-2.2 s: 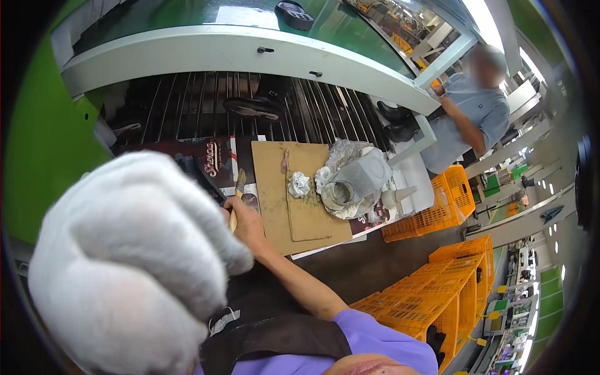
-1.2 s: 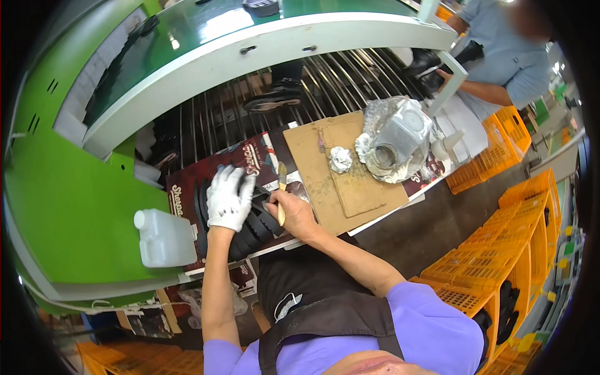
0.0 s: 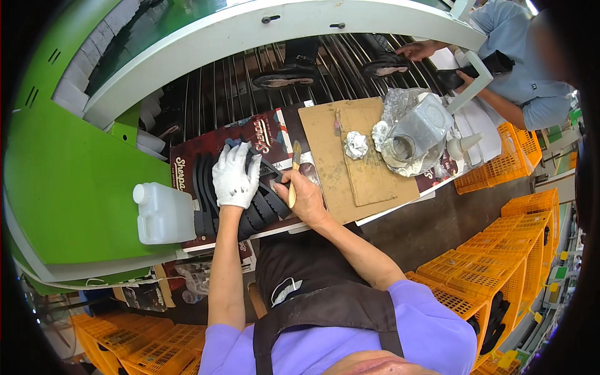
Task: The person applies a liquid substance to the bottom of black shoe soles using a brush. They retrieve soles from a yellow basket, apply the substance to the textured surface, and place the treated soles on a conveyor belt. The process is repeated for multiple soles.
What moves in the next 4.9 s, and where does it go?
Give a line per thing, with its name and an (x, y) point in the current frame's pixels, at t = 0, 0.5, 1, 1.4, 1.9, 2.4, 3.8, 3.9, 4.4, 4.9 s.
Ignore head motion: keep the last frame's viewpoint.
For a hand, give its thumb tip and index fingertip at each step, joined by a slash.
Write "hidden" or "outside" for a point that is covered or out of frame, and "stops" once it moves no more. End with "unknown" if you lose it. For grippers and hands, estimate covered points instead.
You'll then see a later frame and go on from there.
wooden-handled brush: (294, 172) (297, 170) (294, 173) (288, 174) (289, 174) (292, 180) (337, 176) (354, 170) (494, 202) (515, 220)
left hand: (257, 158)/(247, 144) (284, 2)/outside outside outside outside outside (254, 10)/(243, 4) (252, 10)/(240, 7) (207, 25)/(191, 20) (209, 15)/(188, 22)
right hand: (278, 188)/(287, 180) (281, 186)/(289, 178) (278, 190)/(286, 183) (273, 195)/(280, 186) (273, 192)/(280, 184) (276, 196)/(283, 188) (323, 209)/(326, 195) (341, 200)/(345, 187) (484, 213)/(493, 208) (507, 225)/(514, 224)

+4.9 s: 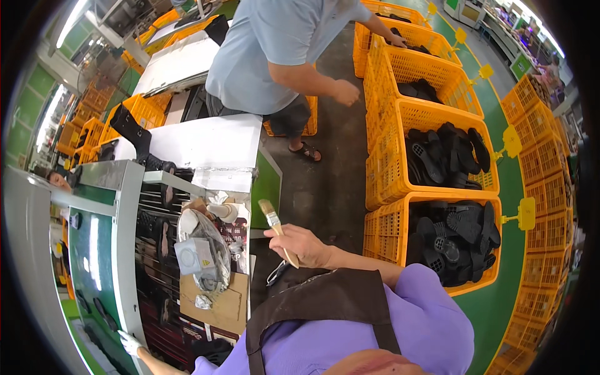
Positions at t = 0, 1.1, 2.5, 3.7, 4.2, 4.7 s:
wooden-handled brush: (278, 232) (416, 145) (219, 272) (206, 272) (216, 277) (214, 283)
black shoe sole: hidden (293, 77) (194, 318) (196, 311) (206, 322) (201, 315)
black shoe sole: hidden (312, 77) (203, 333) (188, 325) stops
left hand: (120, 328)/(120, 333) (247, 194)/(245, 181) (179, 318)/(183, 310) (200, 310)/(192, 310) (202, 328)/(206, 314) (198, 327)/(201, 308)
right hand: (276, 249)/(275, 245) (395, 139)/(405, 137) (219, 275)/(214, 271) (203, 280)/(207, 271) (211, 281)/(216, 277) (216, 286)/(212, 283)

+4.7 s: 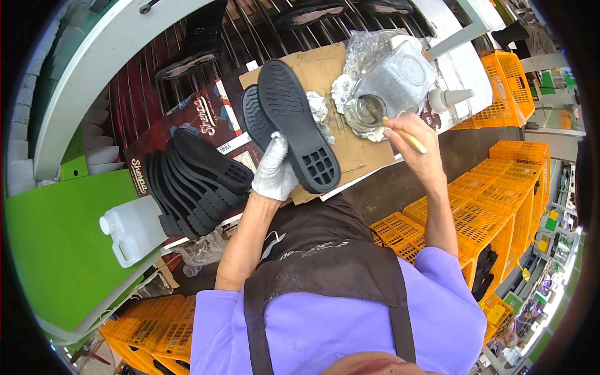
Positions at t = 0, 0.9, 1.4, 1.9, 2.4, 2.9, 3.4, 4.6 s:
wooden-handled brush: (396, 129) (423, 133) (394, 156) (379, 166) (361, 177) (348, 192) (335, 201) (363, 140)
black shoe sole: (296, 125) (273, 127) (287, 148) (294, 153) (295, 156) (299, 156) (310, 151) (332, 168)
left hand: (279, 136)/(308, 117) (322, 147)/(311, 121) (338, 160)/(321, 113) (338, 158)/(319, 116) (324, 150)/(310, 118) (330, 164)/(307, 123) (337, 175)/(329, 139) (340, 215)/(351, 182)
right hand: (389, 134)/(389, 124) (428, 136)/(424, 126) (382, 171)/(396, 146) (364, 180)/(379, 154) (349, 190)/(358, 163) (335, 204)/(344, 179) (329, 214)/(330, 191) (356, 148)/(358, 132)

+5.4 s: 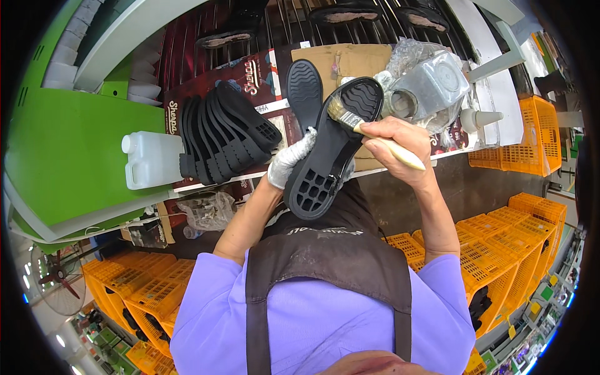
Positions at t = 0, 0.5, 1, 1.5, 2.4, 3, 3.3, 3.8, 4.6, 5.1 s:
wooden-handled brush: (373, 134) (356, 153) (349, 171) (349, 180) (348, 169) (408, 153) (376, 166) (399, 130) (381, 133) (370, 152)
black shoe sole: (334, 145) (327, 133) (321, 127) (333, 145) (339, 170) (327, 160) (333, 150) (334, 158) (334, 140) (324, 128)
left hand: (306, 134)/(341, 136) (295, 114)/(330, 115) (296, 108)/(330, 104) (316, 121)/(338, 121) (334, 162)/(348, 163) (322, 129)/(347, 160) (299, 113)/(343, 129) (306, 131)/(344, 138) (332, 147)/(325, 113) (321, 142)/(309, 104)
right hand: (365, 143)/(365, 127) (348, 166)/(347, 150) (345, 185)/(339, 168) (350, 203)/(343, 178) (364, 184)/(348, 177) (421, 163)/(404, 158) (380, 189)/(370, 177) (399, 138)/(392, 125) (366, 122)/(368, 134) (359, 153)/(362, 147)

